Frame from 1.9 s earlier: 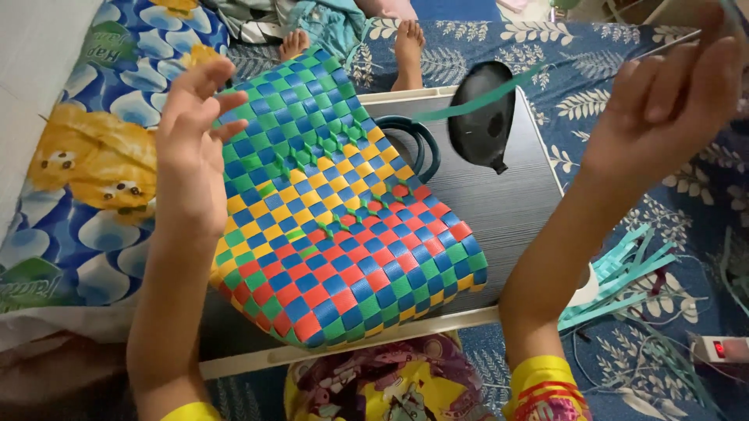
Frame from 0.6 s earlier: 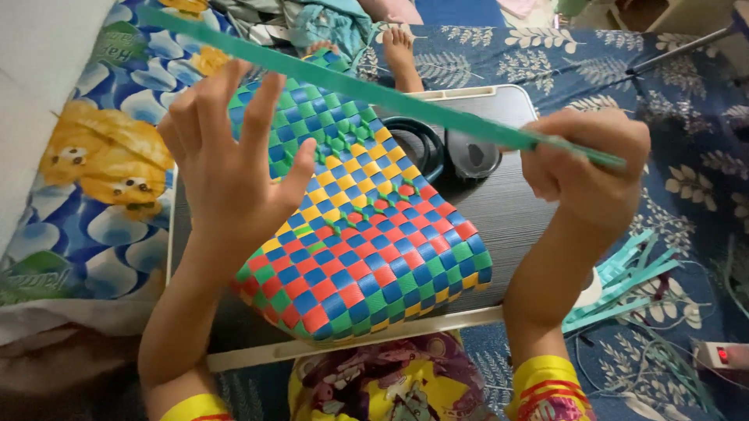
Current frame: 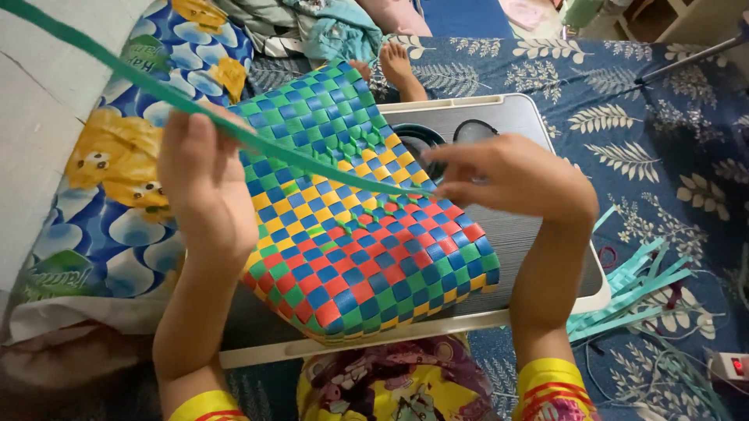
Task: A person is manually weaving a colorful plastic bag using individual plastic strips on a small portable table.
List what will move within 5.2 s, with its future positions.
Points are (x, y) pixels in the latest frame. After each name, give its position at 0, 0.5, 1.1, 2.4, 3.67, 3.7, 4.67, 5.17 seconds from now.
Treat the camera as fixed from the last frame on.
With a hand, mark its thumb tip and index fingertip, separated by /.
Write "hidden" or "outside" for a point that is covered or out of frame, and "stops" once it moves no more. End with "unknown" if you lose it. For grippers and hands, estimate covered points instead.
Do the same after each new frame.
long teal plastic strip: (211, 119) (209, 164) (219, 174) (202, 227) (227, 217) (224, 219) (181, 188) (296, 169)
round black pouch: (475, 132) (504, 167) (504, 99) (474, 134) (475, 126) stops
left hand: (205, 122)/(226, 127) (148, 130)/(185, 147) (132, 127)/(171, 143) (96, 146)/(145, 172) (127, 122)/(165, 154) (121, 124)/(162, 156) (87, 87)/(130, 129) (242, 92)/(255, 113)
right hand: (441, 191)/(422, 154) (483, 176)/(484, 122) (496, 99)/(522, 77) (456, 131)/(487, 90) (576, 20)/outside (573, 15)/outside (449, 111)/(452, 125) (421, 131)/(423, 138)

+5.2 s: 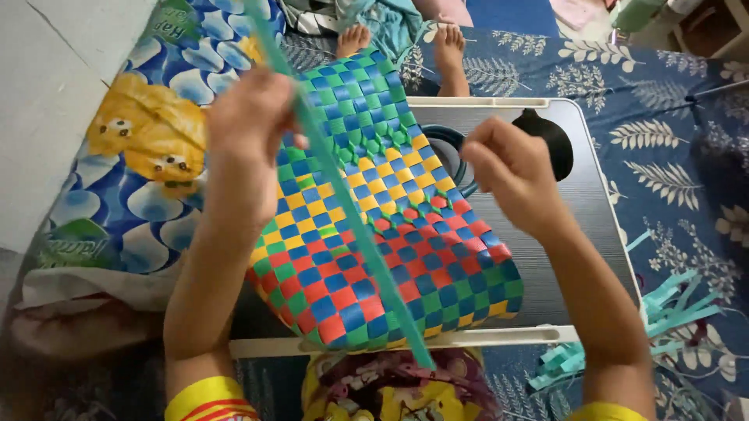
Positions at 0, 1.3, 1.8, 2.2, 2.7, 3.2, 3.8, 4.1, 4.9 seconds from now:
multicolored woven plastic bag: (372, 208) (372, 208) (372, 208) (344, 199) (345, 204) (347, 203) (353, 198) stops
long teal plastic strip: (334, 181) (556, 287) (556, 313) (589, 299) (537, 355) (600, 192) (591, 323) (565, 153) (558, 259)
left hand: (285, 92)/(296, 117) (415, 224)/(389, 233) (415, 226)/(376, 235) (400, 309)/(391, 281) (358, 388)/(392, 313) (352, 384)/(391, 327) (360, 329)/(395, 307) (359, 352)/(398, 327) (356, 342)/(397, 319)
right hand: (468, 147)/(469, 155) (478, 247)/(474, 236) (433, 252)/(438, 247) (452, 265)/(449, 265) (451, 245)/(437, 251) (457, 269)/(443, 266) (451, 244)/(435, 244) (455, 257)/(445, 256) (461, 274)/(447, 271)

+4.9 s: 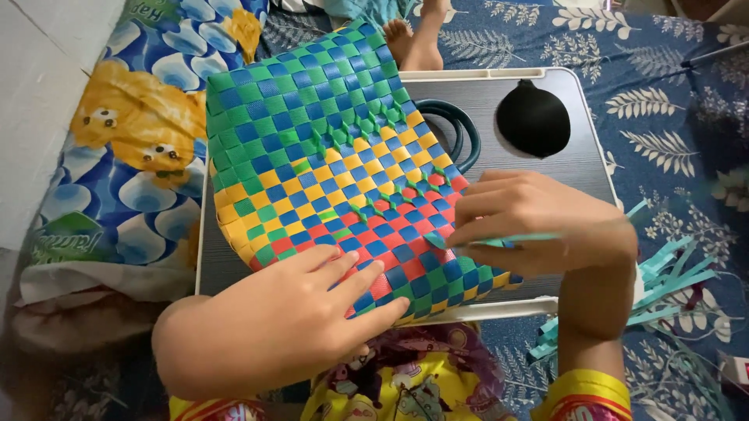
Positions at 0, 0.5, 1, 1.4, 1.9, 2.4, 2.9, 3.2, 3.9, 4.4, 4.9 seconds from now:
long teal plastic strip: (562, 237) (594, 272) (599, 166) (599, 277) (597, 261) (516, 340) (596, 331) (577, 346) (551, 348) (574, 336) (525, 337)
left hand: (357, 331)/(399, 306) (360, 330)/(398, 307) (366, 331)/(402, 305) (362, 325)/(402, 305) (365, 320)/(406, 297) (365, 321)/(404, 294) (374, 303)/(409, 276) (381, 313)/(410, 276) (385, 325)/(414, 277) (384, 324)/(415, 261) (387, 327)/(410, 263)
right hand: (462, 257)/(448, 255) (455, 245)/(446, 247) (445, 252)/(443, 247) (453, 252)/(441, 248) (435, 243)/(429, 240) (484, 281)/(452, 273) (475, 260)/(438, 267) (477, 260)/(435, 277) (479, 284)/(453, 283) (478, 264)/(443, 273) (457, 259)/(425, 245)

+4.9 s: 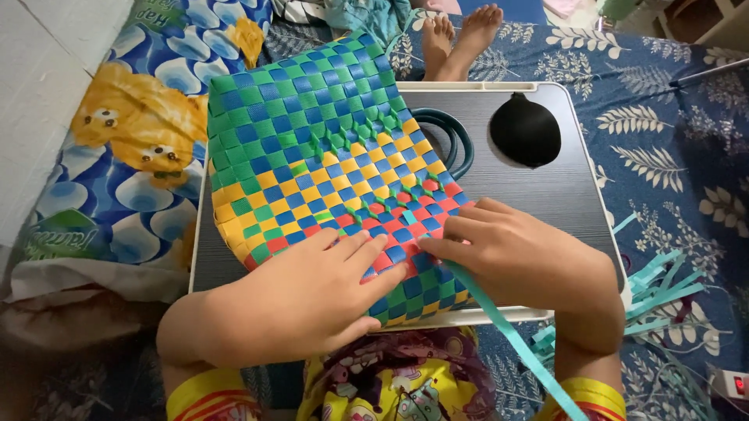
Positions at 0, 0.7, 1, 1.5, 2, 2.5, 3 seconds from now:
long teal plastic strip: (515, 339) (564, 284) (495, 321) (539, 307) (535, 283) (472, 289) (457, 263)
right hand: (451, 262)/(420, 248) (431, 243)/(436, 246) (465, 260)/(436, 256) (448, 256)/(431, 252) (462, 262)/(447, 258) (453, 262)/(431, 251) (443, 257)/(435, 257)

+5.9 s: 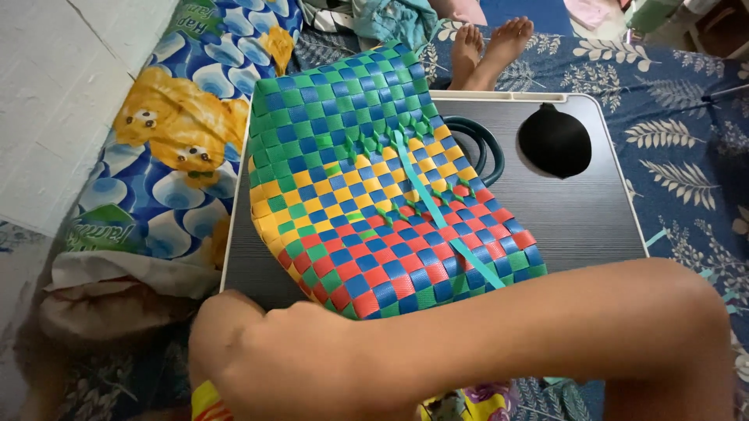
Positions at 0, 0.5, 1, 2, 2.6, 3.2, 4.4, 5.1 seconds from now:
multicolored woven plastic bag: (380, 196) (380, 196) (374, 212) (381, 215) (386, 216) (382, 216) stops
long teal plastic strip: (462, 248) (462, 248) (456, 273) (465, 284) (432, 247) (404, 214) (424, 142) (360, 141)
right hand: (246, 384)/(222, 366) (414, 116)/(412, 113) (395, 229)/(436, 202) (409, 220)/(424, 221) (403, 205)/(428, 192) (414, 216)/(394, 176) (406, 159)/(425, 160) (400, 227)/(422, 217)

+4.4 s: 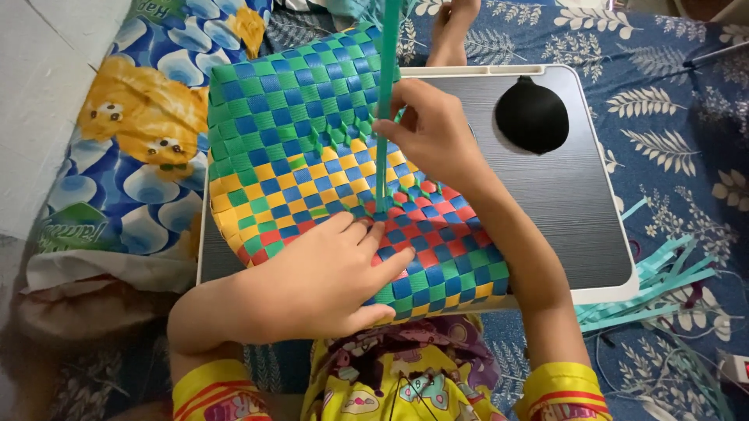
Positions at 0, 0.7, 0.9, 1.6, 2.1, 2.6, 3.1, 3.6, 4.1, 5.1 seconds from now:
long teal plastic strip: (385, 105) (322, 108) (335, 109) (393, 109) (375, 108) (369, 109) (365, 107) (346, 116) (349, 121) (356, 120)
left hand: (396, 316)/(407, 252) (395, 313)/(402, 255) (393, 311)/(404, 254) (390, 314)/(400, 256) (392, 317)/(398, 260) (390, 315)/(397, 259) (389, 316)/(395, 260) (389, 331)/(401, 269) (388, 332)/(399, 271) (389, 334)/(400, 277)
right hand: (374, 127)/(392, 126) (373, 197)/(394, 186) (379, 200)/(399, 187) (402, 209)/(422, 199) (389, 207)/(407, 198) (384, 209)/(406, 196) (386, 209)/(407, 191) (391, 227)/(404, 212) (378, 204)/(404, 194) (679, 215)/(689, 224)

